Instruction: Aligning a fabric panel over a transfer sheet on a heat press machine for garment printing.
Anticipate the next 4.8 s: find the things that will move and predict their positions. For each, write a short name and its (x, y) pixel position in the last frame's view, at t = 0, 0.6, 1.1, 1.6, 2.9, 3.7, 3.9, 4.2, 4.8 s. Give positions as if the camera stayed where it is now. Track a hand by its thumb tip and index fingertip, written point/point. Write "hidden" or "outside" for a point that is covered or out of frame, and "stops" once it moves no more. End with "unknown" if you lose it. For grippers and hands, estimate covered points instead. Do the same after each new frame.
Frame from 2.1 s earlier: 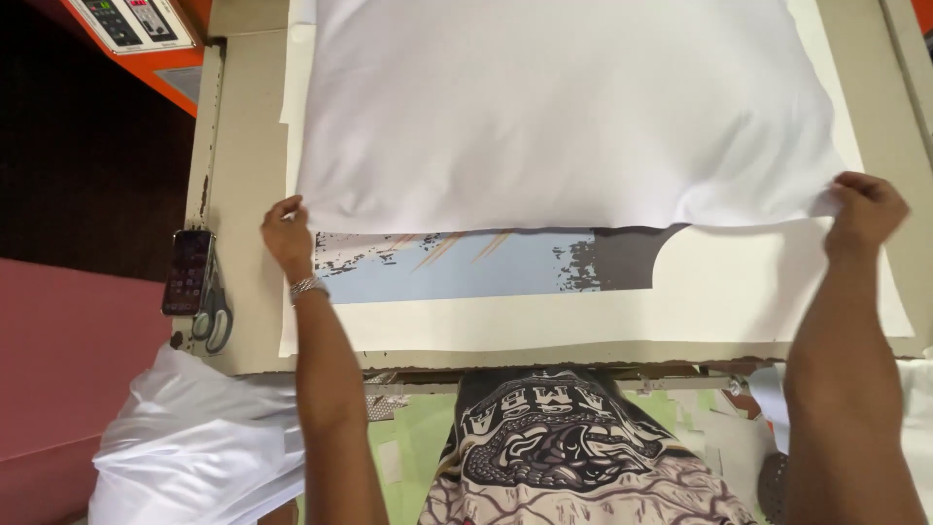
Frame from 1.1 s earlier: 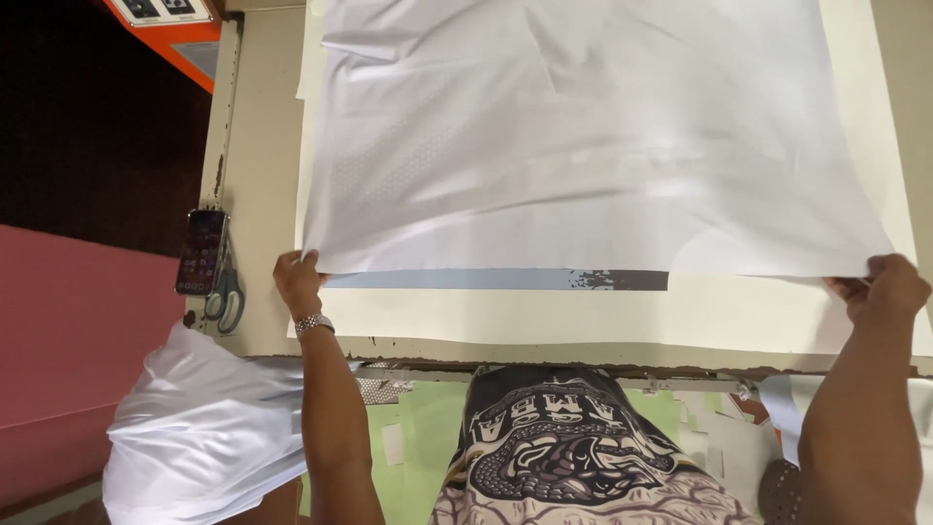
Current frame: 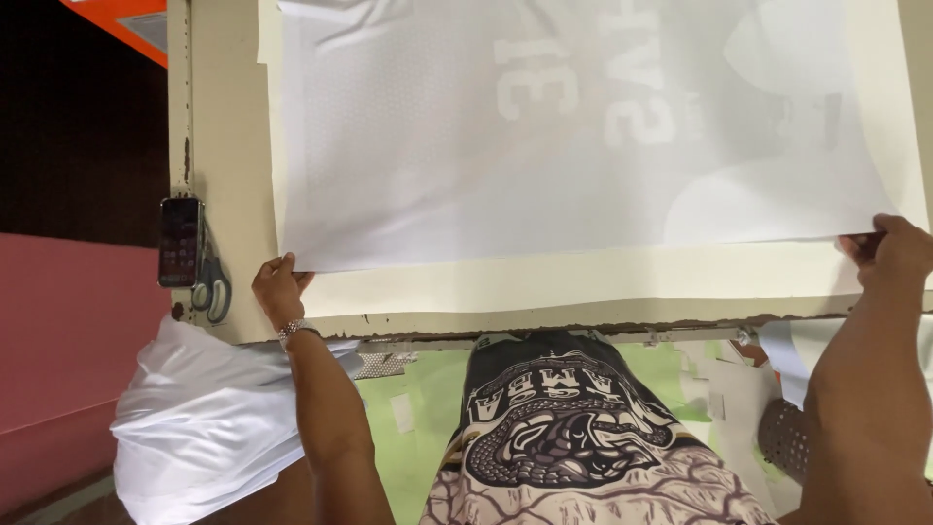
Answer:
white fabric panel: (569, 109) (560, 120) (546, 166) (554, 160) (501, 135) (536, 119) (544, 127) (556, 116) (564, 113)
left hand: (291, 255)/(292, 260) (287, 264)/(289, 268) (289, 270)/(287, 274) (329, 260)/(309, 253) (391, 250)/(353, 236) (307, 263)/(298, 265) (300, 275)/(307, 270) (299, 274)/(308, 270) (307, 268)/(305, 273)
right hand: (875, 218)/(876, 222) (846, 241)/(872, 229) unknown

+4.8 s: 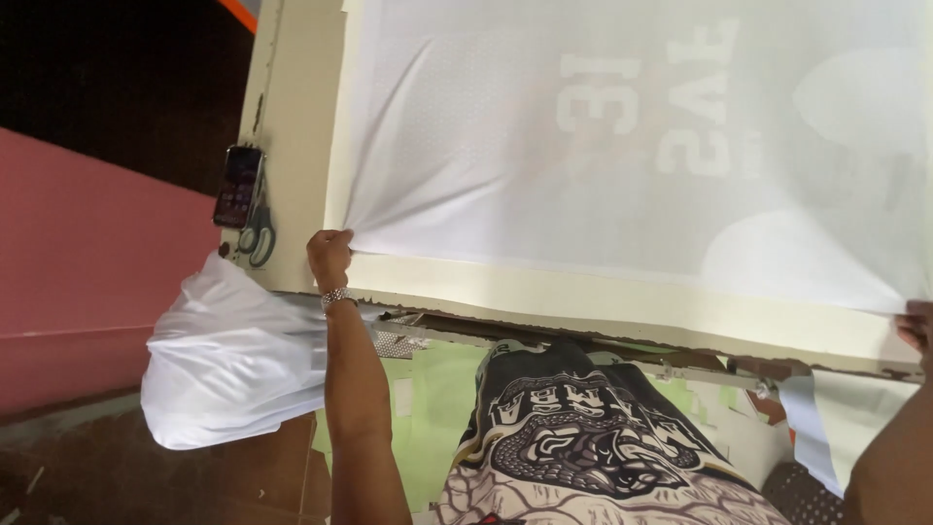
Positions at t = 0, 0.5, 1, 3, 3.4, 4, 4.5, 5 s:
white fabric panel: (627, 124) (636, 118) (642, 138) (636, 134) (623, 108) stops
large printed transfer sheet: (612, 299) (612, 299) (612, 299) (612, 299) (615, 309) (646, 299) (658, 303) (646, 314)
left hand: (351, 231)/(347, 236) (349, 243)/(344, 248) (352, 246)/(339, 244) (366, 143)/(359, 134) (434, 245)/(429, 233) (487, 294)/(472, 283) (506, 310)/(472, 281) (492, 321)/(462, 294)
right hand: (911, 299)/(907, 303) (930, 315)/(926, 313) (923, 315)/outside (898, 299)/(916, 294) (840, 295)/(844, 292) (826, 327)/(824, 335) (814, 344)/(828, 328) (804, 353)/(817, 339)

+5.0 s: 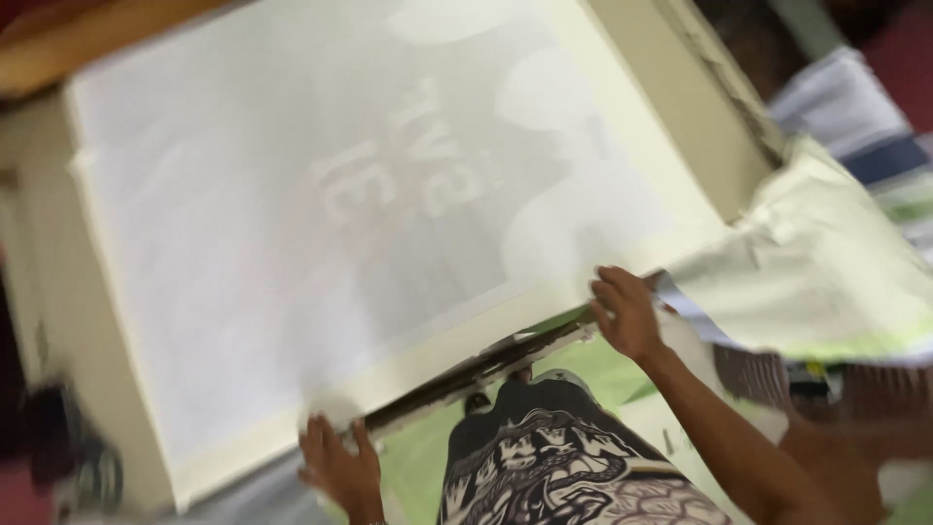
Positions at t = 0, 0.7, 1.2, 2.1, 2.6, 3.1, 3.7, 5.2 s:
large printed transfer sheet: (474, 338) (461, 319) (446, 311) (440, 300) stops
crumpled paper with green edge: (816, 270) (816, 270) (816, 270) (816, 270) (808, 264) (776, 273) (670, 332) outside
right hand: (590, 300)/(593, 284) outside (536, 393)/(536, 399) (616, 408)/(614, 403) (924, 341)/(927, 367) (816, 346)/(815, 361) (635, 413)/(611, 429) outside/(571, 505)

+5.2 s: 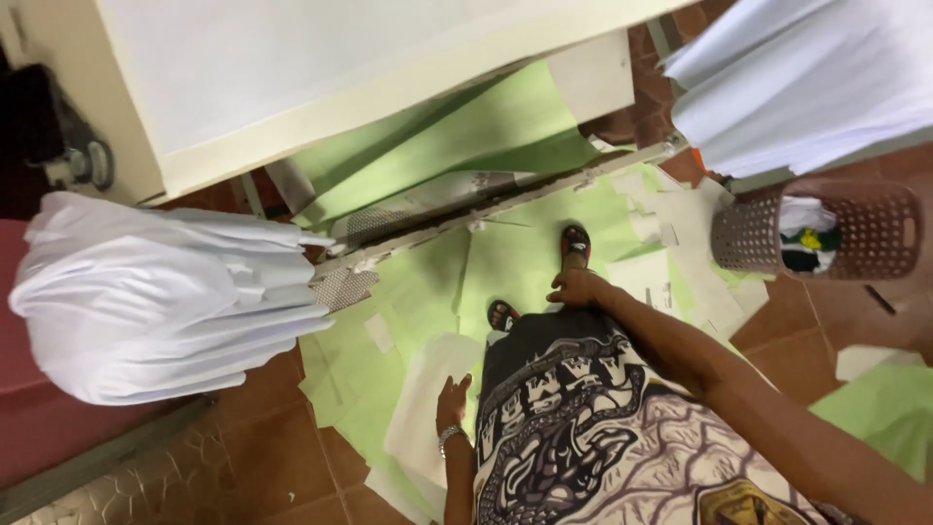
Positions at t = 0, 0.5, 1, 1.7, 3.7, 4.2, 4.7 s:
crumpled paper with green edge: (433, 394) (411, 283) stops
left hand: (470, 373)/(449, 375) (435, 350)/(424, 353) (490, 316)/(486, 313) (458, 223)/(460, 228) (326, 125)/(339, 126) (333, 125)/(343, 127) (328, 134)/(334, 134)
right hand: (546, 299)/(552, 285) (545, 267)/(547, 264) (553, 191)/(557, 194) (592, 149)/(593, 145) unknown

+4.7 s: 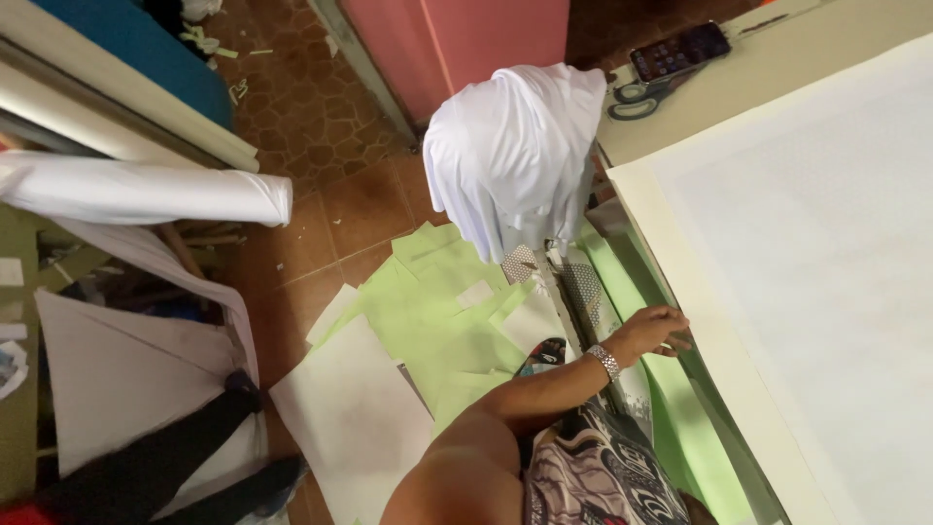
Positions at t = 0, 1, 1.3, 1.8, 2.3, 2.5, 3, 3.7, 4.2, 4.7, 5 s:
white fabric panel: (824, 277) (824, 277) (824, 277) outside (926, 343) (930, 357) outside outside outside outside outside
large printed transfer sheet: (722, 335) (722, 335) (811, 480) (788, 427) (776, 428) (774, 431) (794, 469) (817, 464) stops
left hand: (687, 318)/(687, 318) (670, 279)/(672, 260) (673, 293)/(681, 262) (667, 303)/(676, 255) (654, 296)/(673, 257) (663, 296)/(674, 252) (660, 296)/(677, 250) (685, 287)/(695, 244) (701, 305)/(696, 245) stops

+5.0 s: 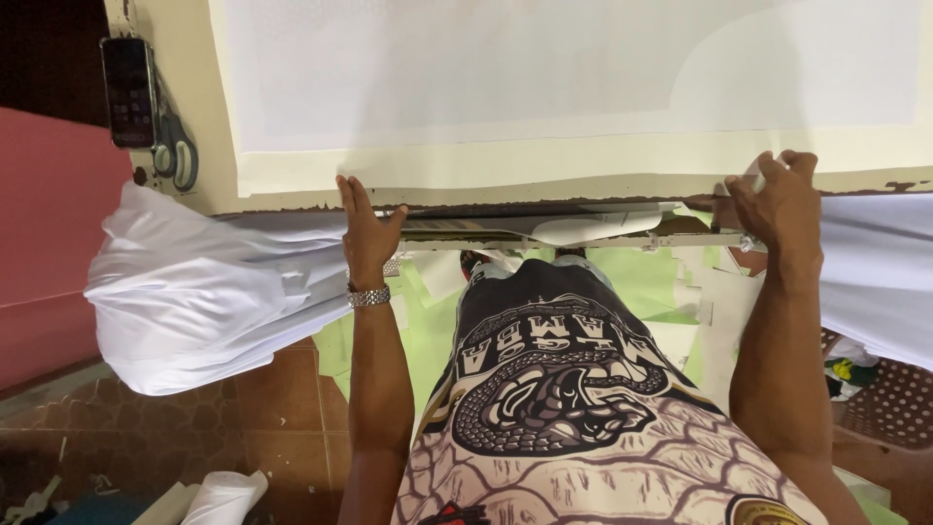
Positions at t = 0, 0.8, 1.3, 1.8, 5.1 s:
white fabric panel: (561, 61) (544, 58) (573, 36) outside outside
large printed transfer sheet: (583, 157) (566, 158) (582, 158) (585, 160) (476, 172)
left hand: (405, 206)/(349, 177) (407, 207)/(349, 177) (409, 205)/(348, 176) (406, 214)/(351, 180) (384, 219)/(356, 172)
right hand: (735, 178)/(762, 163) (724, 186)/(765, 165) (717, 187)/(762, 164) (710, 188)/(759, 162) (649, 151)/(650, 139)

